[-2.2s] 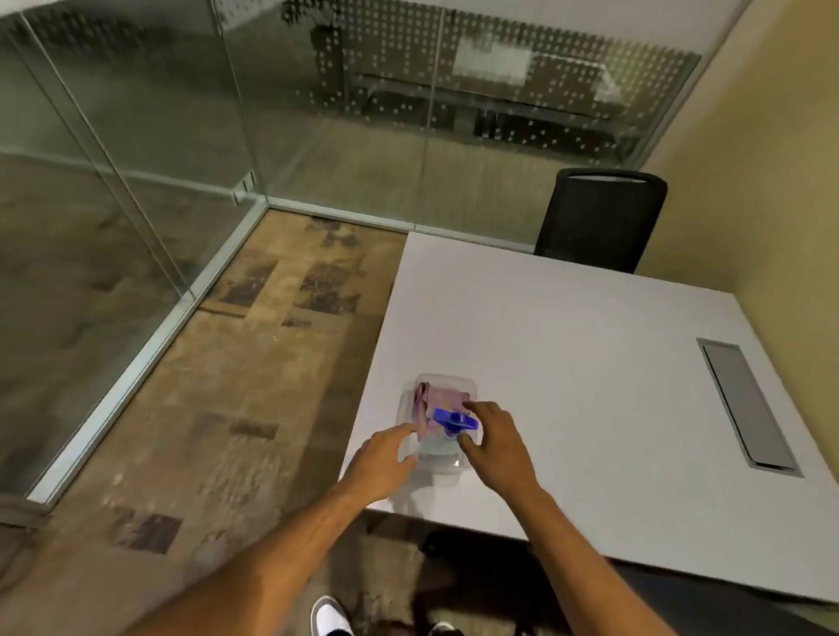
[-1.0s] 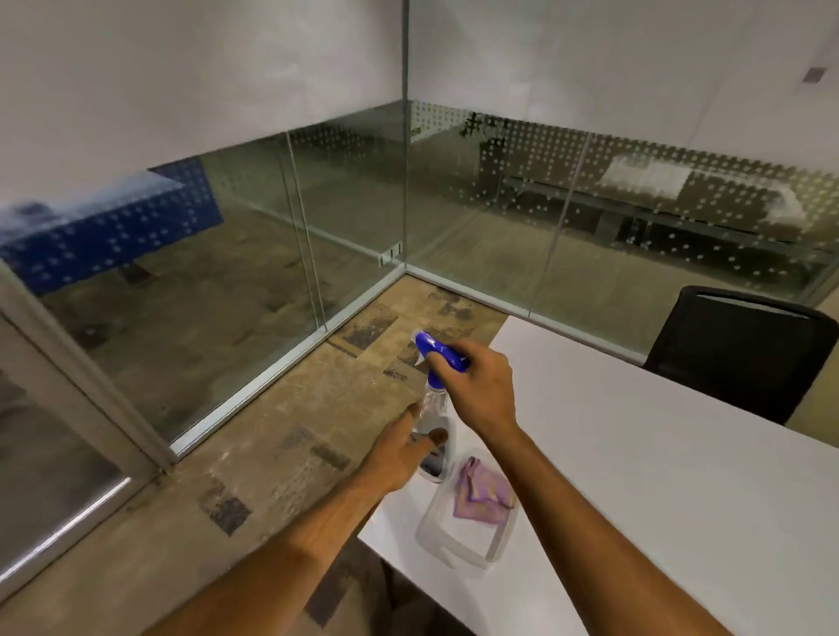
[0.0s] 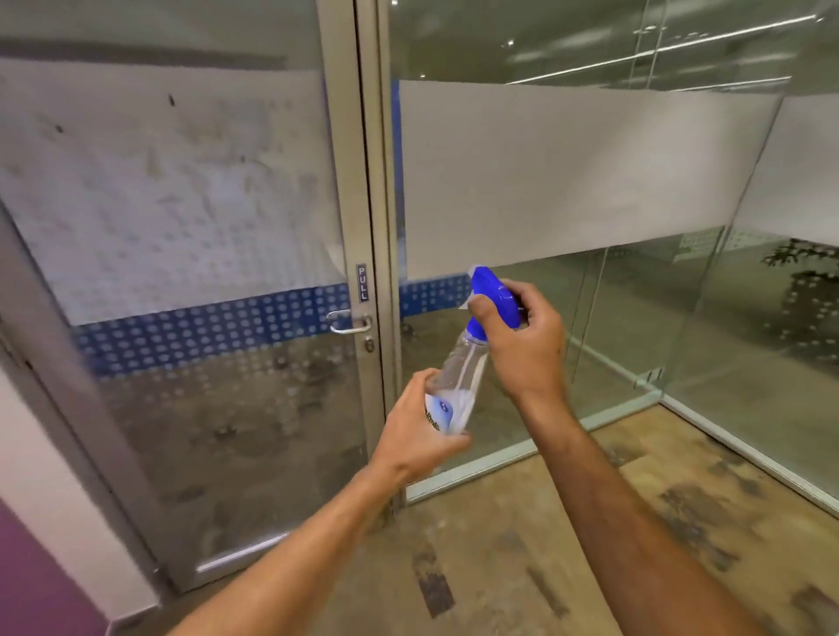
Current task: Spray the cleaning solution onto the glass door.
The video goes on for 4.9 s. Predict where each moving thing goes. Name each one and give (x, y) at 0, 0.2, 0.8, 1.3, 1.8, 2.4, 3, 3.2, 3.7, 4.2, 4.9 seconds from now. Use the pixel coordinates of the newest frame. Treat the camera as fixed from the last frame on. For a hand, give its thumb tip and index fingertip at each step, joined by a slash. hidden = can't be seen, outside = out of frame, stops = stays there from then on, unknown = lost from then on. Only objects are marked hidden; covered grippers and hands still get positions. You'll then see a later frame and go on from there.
clear spray bottle with blue trigger head: (464, 358) (403, 326) (308, 262) (262, 242) (219, 244) (222, 227) (270, 220) (273, 220) (212, 224) (136, 233) (131, 260)
left hand: (467, 438)/(443, 377) (408, 401)/(392, 353) (308, 327)/(294, 290) (262, 300)/(250, 268) (229, 291)/(220, 264) (236, 276)/(224, 251) (279, 269)/(272, 239) (282, 270)/(274, 239) (226, 275)/(213, 245) (164, 286)/(147, 259) (162, 316)/(151, 286)
right hand: (475, 294)/(486, 286) (401, 265)/(411, 268) (301, 219)/(306, 221) (257, 187)/(249, 200) (217, 191)/(216, 213) (218, 178)/(214, 195) (272, 169)/(264, 188) (273, 171)/(266, 185) (201, 173)/(195, 189) (123, 180)/(119, 201) (112, 214)/(114, 229)

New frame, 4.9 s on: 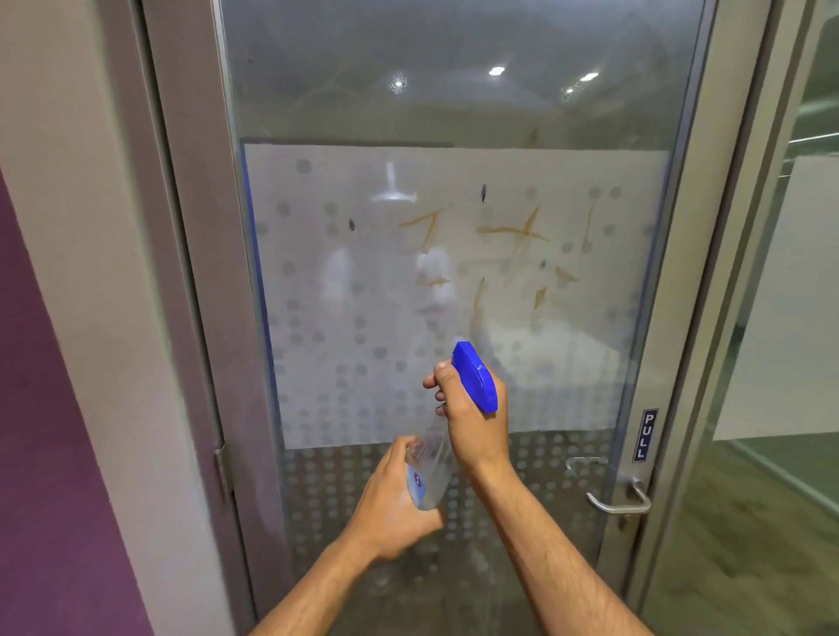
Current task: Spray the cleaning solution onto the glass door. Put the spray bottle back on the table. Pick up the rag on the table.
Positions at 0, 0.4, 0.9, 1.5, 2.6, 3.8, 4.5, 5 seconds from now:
clear spray bottle with blue trigger head: (440, 433) (508, 475) outside hidden hidden hidden hidden hidden
left hand: (447, 514)/(432, 455) (505, 564)/(487, 490) outside unknown
right hand: (441, 366)/(434, 385) (504, 432)/(504, 422) outside/(810, 632) unknown

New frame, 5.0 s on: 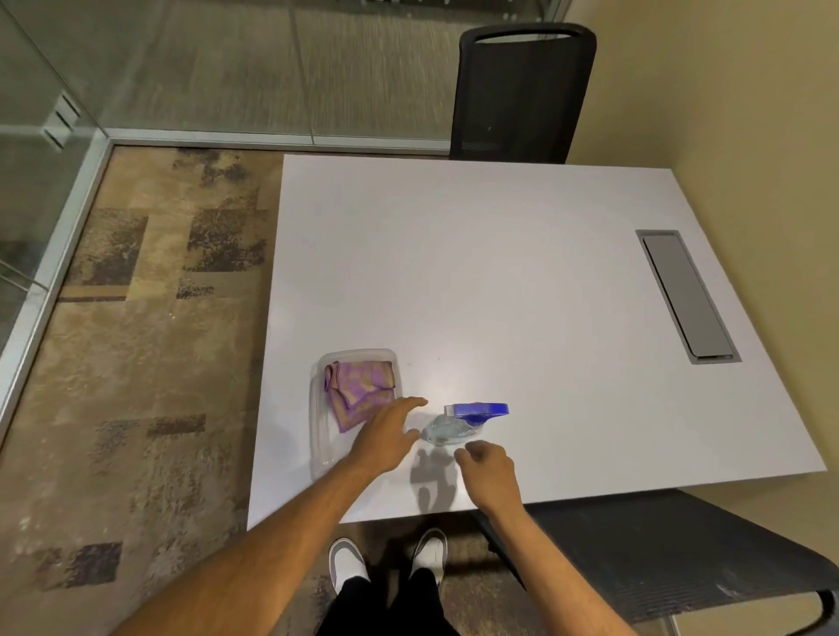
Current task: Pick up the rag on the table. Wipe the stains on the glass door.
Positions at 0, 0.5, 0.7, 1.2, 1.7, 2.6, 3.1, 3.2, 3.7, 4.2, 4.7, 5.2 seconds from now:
purple patterned rag: (358, 389) (366, 383) (363, 382) (368, 385) (364, 365) (133, 559) outside outside outside hidden hidden hidden
left hand: (411, 428)/(417, 398) (361, 393)/(352, 364) (360, 394)/(344, 364) (352, 395)/(354, 374) (345, 373)/(349, 348) outside outside outside unknown
right hand: (458, 450)/(456, 448) (371, 415)/(374, 393) (371, 405)/(375, 375) (377, 415)/(374, 397) (351, 391)/(368, 352) (104, 573)/(51, 598) outside outside unknown

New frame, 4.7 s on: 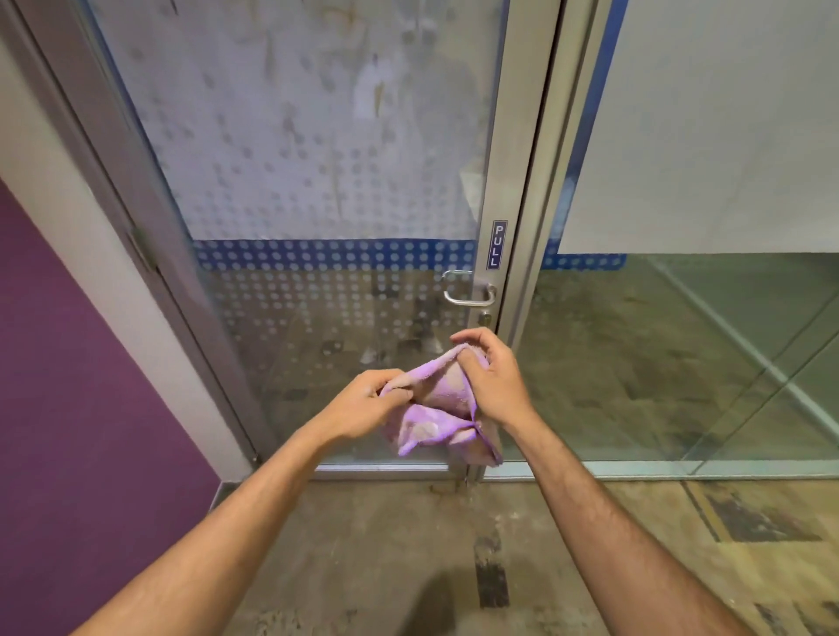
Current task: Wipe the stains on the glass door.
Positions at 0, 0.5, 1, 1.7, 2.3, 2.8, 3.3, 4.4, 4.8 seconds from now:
purple patterned rag: (440, 409) (368, 393) (315, 361) (334, 294) (348, 286) (327, 311) (334, 295) (344, 279) (346, 280)
left hand: (408, 398)/(405, 408) (357, 342)/(383, 347) (306, 314)/(320, 333) (310, 279)/(323, 267) (324, 273)/(333, 268) (319, 279)/(336, 287) (313, 274)/(327, 273) (315, 256)/(317, 260) (313, 242)/(301, 256)
right hand: (463, 357)/(451, 346) (407, 371)/(405, 362) (353, 324)/(357, 326) (364, 291)/(385, 273) (375, 288)/(386, 274) (345, 281)/(340, 273) (361, 269)/(350, 273) (383, 263)/(394, 275) (374, 259)/(377, 264)

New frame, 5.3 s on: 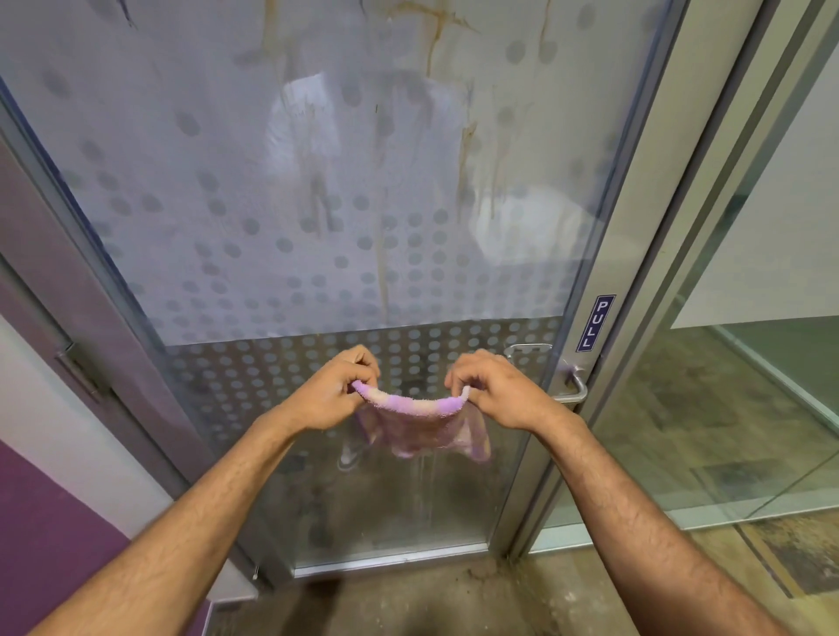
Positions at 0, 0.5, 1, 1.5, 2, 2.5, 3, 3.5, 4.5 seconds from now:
purple patterned rag: (421, 421) (406, 420) (442, 394) (434, 436) (422, 402) (483, 336) (446, 339) (315, 337) (524, 256)
left hand: (365, 394)/(371, 407) (423, 380)/(422, 352) (438, 409)/(445, 401) (421, 417)/(441, 408) (423, 370)/(421, 363) (274, 261)/(230, 205) (275, 249)/(218, 195) stops
right hand: (465, 395)/(455, 405) (413, 384)/(409, 342) (451, 331)/(460, 296) (449, 391)/(446, 337) (423, 384)/(417, 375) (487, 320)/(509, 313) (435, 345)/(457, 328) (317, 350)/(314, 331) (524, 247)/(543, 235)

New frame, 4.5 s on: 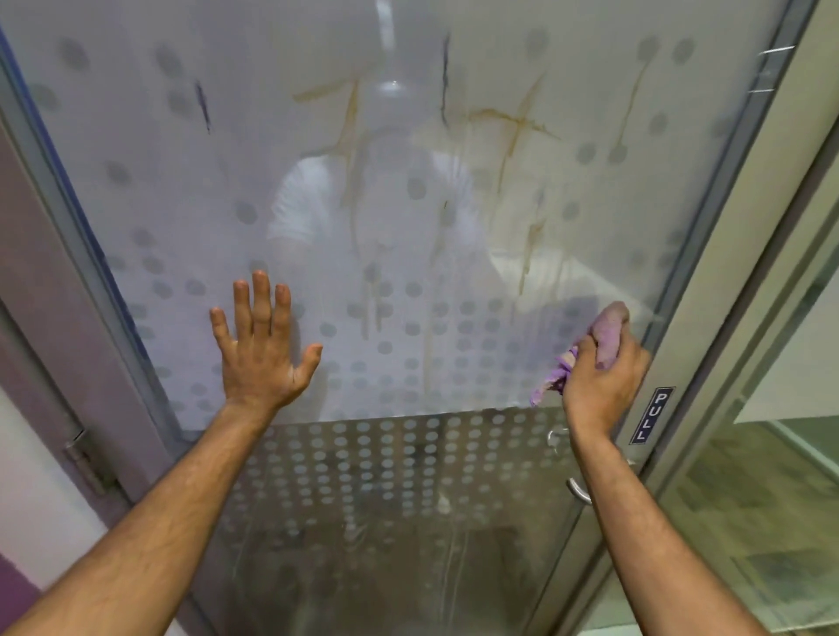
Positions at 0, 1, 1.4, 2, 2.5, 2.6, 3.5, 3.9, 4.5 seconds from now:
purple patterned rag: (586, 349) (416, 328) (538, 326) (585, 280) (428, 293) (403, 305) (639, 135) (595, 168) (570, 213)
left hand: (314, 337)/(271, 281) (316, 339)/(277, 284) (313, 338)/(274, 280) (309, 284)/(244, 213) (309, 286)/(251, 212) stops
right hand: (586, 341)/(605, 327) (395, 355)/(419, 300) (507, 338)/(571, 306) (555, 281)/(619, 261) (372, 308)/(401, 259) (357, 322)/(374, 271) (649, 107)/(693, 82) (563, 184)/(589, 134) (542, 203)/(584, 168)

